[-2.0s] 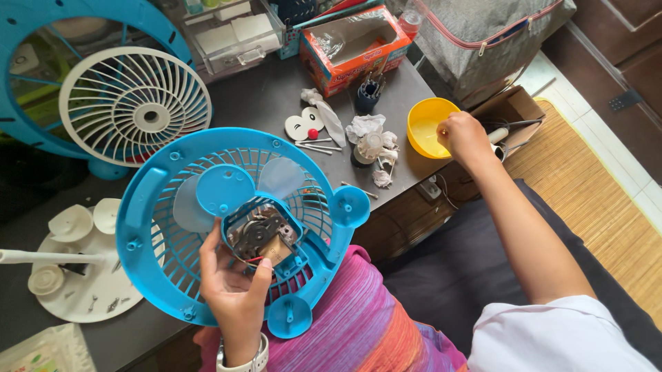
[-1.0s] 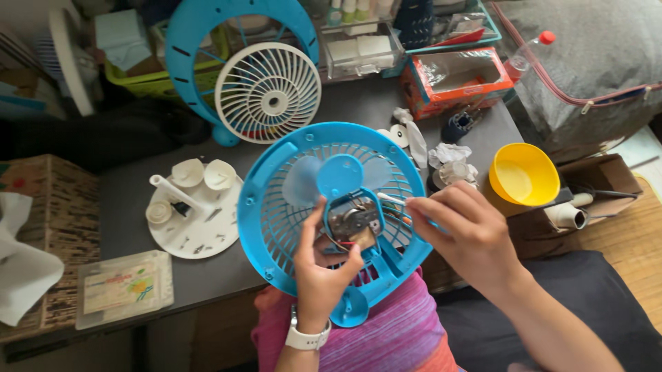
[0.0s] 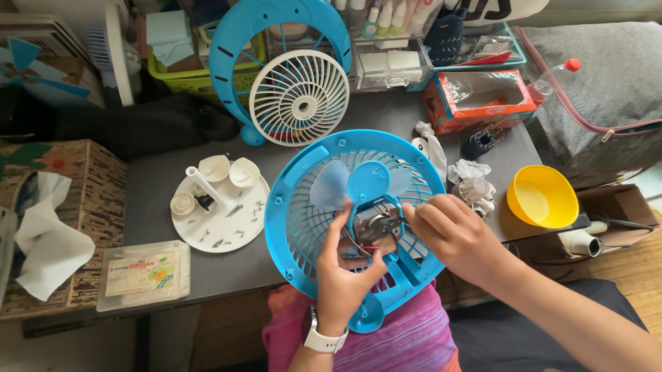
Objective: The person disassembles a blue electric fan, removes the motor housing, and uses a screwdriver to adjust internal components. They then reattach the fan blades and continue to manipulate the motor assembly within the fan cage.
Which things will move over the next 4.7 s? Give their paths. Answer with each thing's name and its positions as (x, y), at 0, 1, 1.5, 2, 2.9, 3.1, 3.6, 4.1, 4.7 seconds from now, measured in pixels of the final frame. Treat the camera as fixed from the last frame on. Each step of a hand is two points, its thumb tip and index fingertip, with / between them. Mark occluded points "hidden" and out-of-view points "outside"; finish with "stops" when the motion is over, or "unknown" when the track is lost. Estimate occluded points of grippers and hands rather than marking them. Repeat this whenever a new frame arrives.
blue round fan cage: (355, 218) (356, 218) (356, 223) (344, 217) (333, 217) (335, 217) (334, 212) (325, 217) (340, 206)
blue fan motor housing with translucent blades: (372, 211) (367, 209) (364, 215) (357, 216) (363, 228) (364, 221) (347, 207) (340, 221) (353, 226)
white cotton swab: (401, 217) hidden hidden (395, 149) (389, 156) (379, 148) (353, 158) (387, 246) (397, 210)
left hand: (382, 254)/(350, 201) (384, 254)/(352, 200) (381, 256)/(354, 205) (339, 208)/(344, 198) (308, 190)/(339, 193) (305, 196)/(322, 186) (312, 213)/(343, 205) (349, 211)/(320, 199) (365, 220)/(334, 197)
right hand: (423, 232)/(407, 206) (384, 242)/(364, 216) (380, 245)/(365, 217) (408, 154)/(396, 155) (396, 157)/(391, 167) (388, 149)/(388, 157) (370, 177)/(373, 170) (392, 255)/(388, 255) (417, 226)/(412, 210)

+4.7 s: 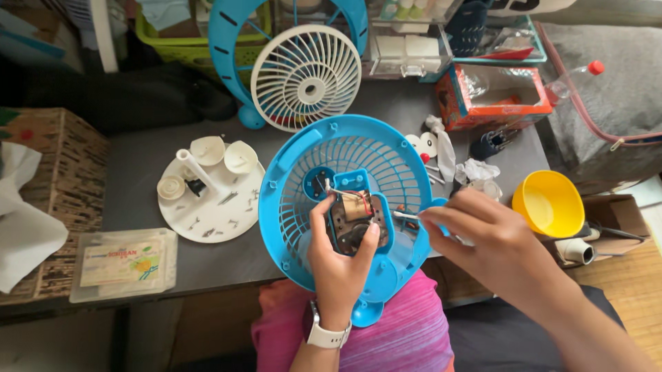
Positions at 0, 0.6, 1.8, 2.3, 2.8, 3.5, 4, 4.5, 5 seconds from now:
white cotton swab: (412, 217) (386, 222) (386, 241) (390, 241) (380, 247) (392, 231) (412, 215) (383, 207) (399, 211)
left hand: (373, 224)/(340, 195) (377, 224)/(341, 197) (368, 227)/(343, 200) (367, 227)/(342, 201) (370, 227)/(343, 201) (367, 228)/(343, 198) (360, 231)/(341, 198) (369, 235)/(345, 202) (375, 237)/(352, 203)
right hand: (433, 237)/(429, 218) (412, 248)/(394, 221) (396, 265)/(396, 253) (399, 251)/(401, 243) (385, 264)/(390, 256) (401, 255)/(404, 248) (423, 230)/(431, 222) (406, 226)/(396, 202) (419, 234)/(410, 214)

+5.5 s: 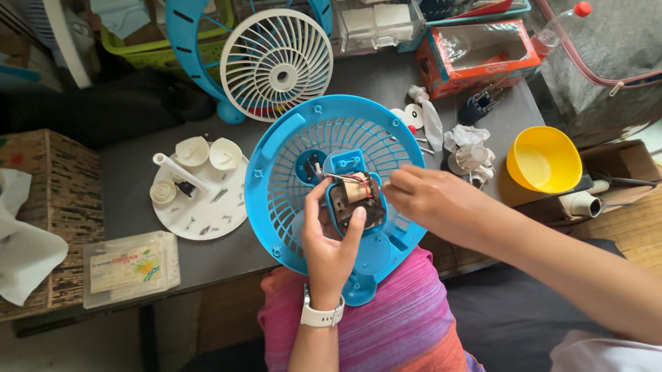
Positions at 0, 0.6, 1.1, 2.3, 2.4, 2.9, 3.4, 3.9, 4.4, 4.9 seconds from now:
blue round fan cage: (335, 188) (337, 190) (339, 194) (329, 190) (324, 191) (323, 194) (316, 193) (321, 184) stops
blue fan motor housing with translucent blades: (357, 209) (357, 210) (356, 210) (349, 208) (345, 206) (346, 207) (345, 199) (340, 167) (351, 143) (337, 158)
white cotton swab: (381, 187) (374, 177) (403, 190) (549, 153) (524, 156) (465, 142) hidden hidden hidden hidden
left hand: (362, 211)/(334, 179) (363, 212)/(333, 180) (360, 211)/(330, 180) (339, 209)/(315, 182) (332, 206)/(309, 182) (336, 207)/(312, 180) (312, 181)/(327, 168) (298, 134)/(328, 159) (257, 146)/(265, 133) (296, 200)/(283, 177)
right hand: (406, 210)/(391, 195) (402, 202)/(394, 191) (423, 193)/(416, 181) (558, 160)/(563, 158) (535, 164)/(544, 164) (450, 134)/(460, 129) (386, 207)/(361, 182) (376, 175)/(354, 145) (374, 128)/(366, 128) (361, 136)/(351, 133)

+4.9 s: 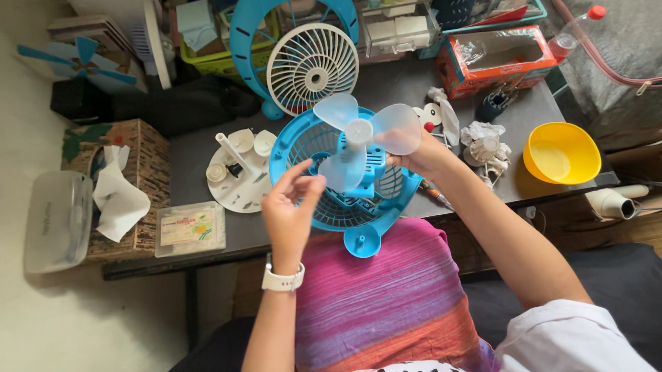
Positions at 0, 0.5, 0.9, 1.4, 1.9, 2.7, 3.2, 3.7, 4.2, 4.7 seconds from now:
blue round fan cage: (344, 174) (343, 170) (345, 169) (354, 165) (366, 164) (380, 153) (391, 147) (391, 147) (387, 163) (384, 156)
blue fan motor housing with translucent blades: (362, 152) (379, 116) (348, 94) (328, 121) (349, 79) (345, 119) (321, 125) (312, 129) (321, 123) (335, 108)
left hand: (321, 179)/(312, 161) (300, 181)/(273, 159) (292, 186)/(268, 151) (300, 169)/(283, 126) (311, 148)/(299, 113) (336, 157)/(306, 119) (341, 161)/(330, 137) (317, 150)/(313, 137) (333, 144)/(322, 130) (341, 134)/(334, 114)
right hand: (383, 132)/(376, 130) (399, 101)/(386, 101) (369, 69)/(360, 65) (342, 113)/(320, 98) (363, 49)/(354, 49) (358, 95)/(377, 106) (338, 111)/(344, 120) (315, 120)/(329, 129) (443, 143)/(449, 129) (448, 153)/(449, 132)

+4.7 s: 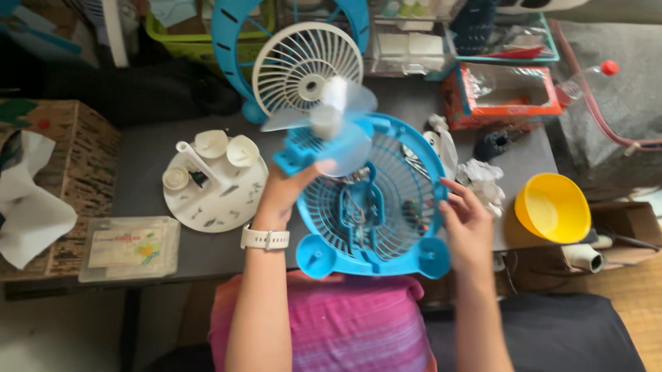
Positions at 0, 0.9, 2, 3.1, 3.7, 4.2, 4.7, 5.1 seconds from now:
blue fan motor housing with translucent blades: (323, 134) (295, 141) (315, 153) (308, 150) (308, 154) stops
left hand: (327, 167)/(319, 139) (297, 164)/(283, 147) (316, 166)/(305, 154) (316, 174)/(305, 164) (317, 177)/(306, 168) (320, 176)/(310, 168) stops
right hand: (441, 201)/(444, 177) (433, 181)/(435, 174) (579, 244)/(580, 238) (376, 213)/(365, 202) (376, 219)/(365, 212) (381, 221)/(373, 219) (378, 217)/(371, 214) (385, 222)/(379, 217)

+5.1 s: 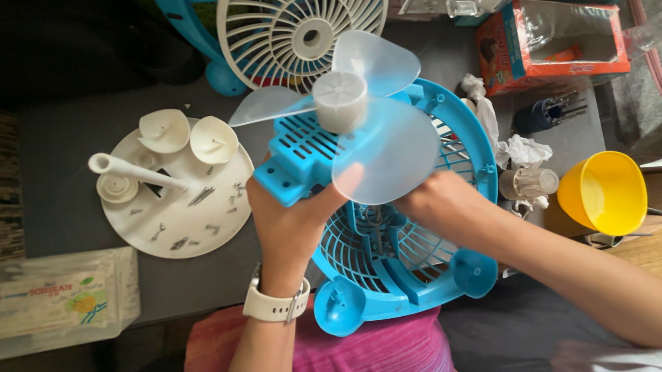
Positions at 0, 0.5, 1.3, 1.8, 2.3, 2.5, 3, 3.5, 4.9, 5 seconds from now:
blue fan motor housing with translucent blades: (336, 132) (337, 132) (343, 132) (344, 132) (344, 132) (342, 130) (304, 111) (303, 105) (321, 109) (323, 110)
left hand: (357, 170)/(330, 156) (358, 170)/(334, 158) (364, 171)/(338, 146) (364, 171)/(339, 148) (366, 170)/(339, 153) (363, 169)/(340, 161) (314, 145)/(297, 128) (311, 135)/(299, 127) (338, 144)/(326, 134) (338, 145)/(326, 135)
right hand: (413, 207)/(404, 201) (411, 209)/(399, 203) (412, 191)/(395, 184) (414, 194)/(393, 184) (407, 193)/(390, 184) (406, 193)/(396, 184) (410, 183)/(404, 173) (398, 186)/(395, 178) (394, 181)/(389, 180) (397, 166)/(391, 161)

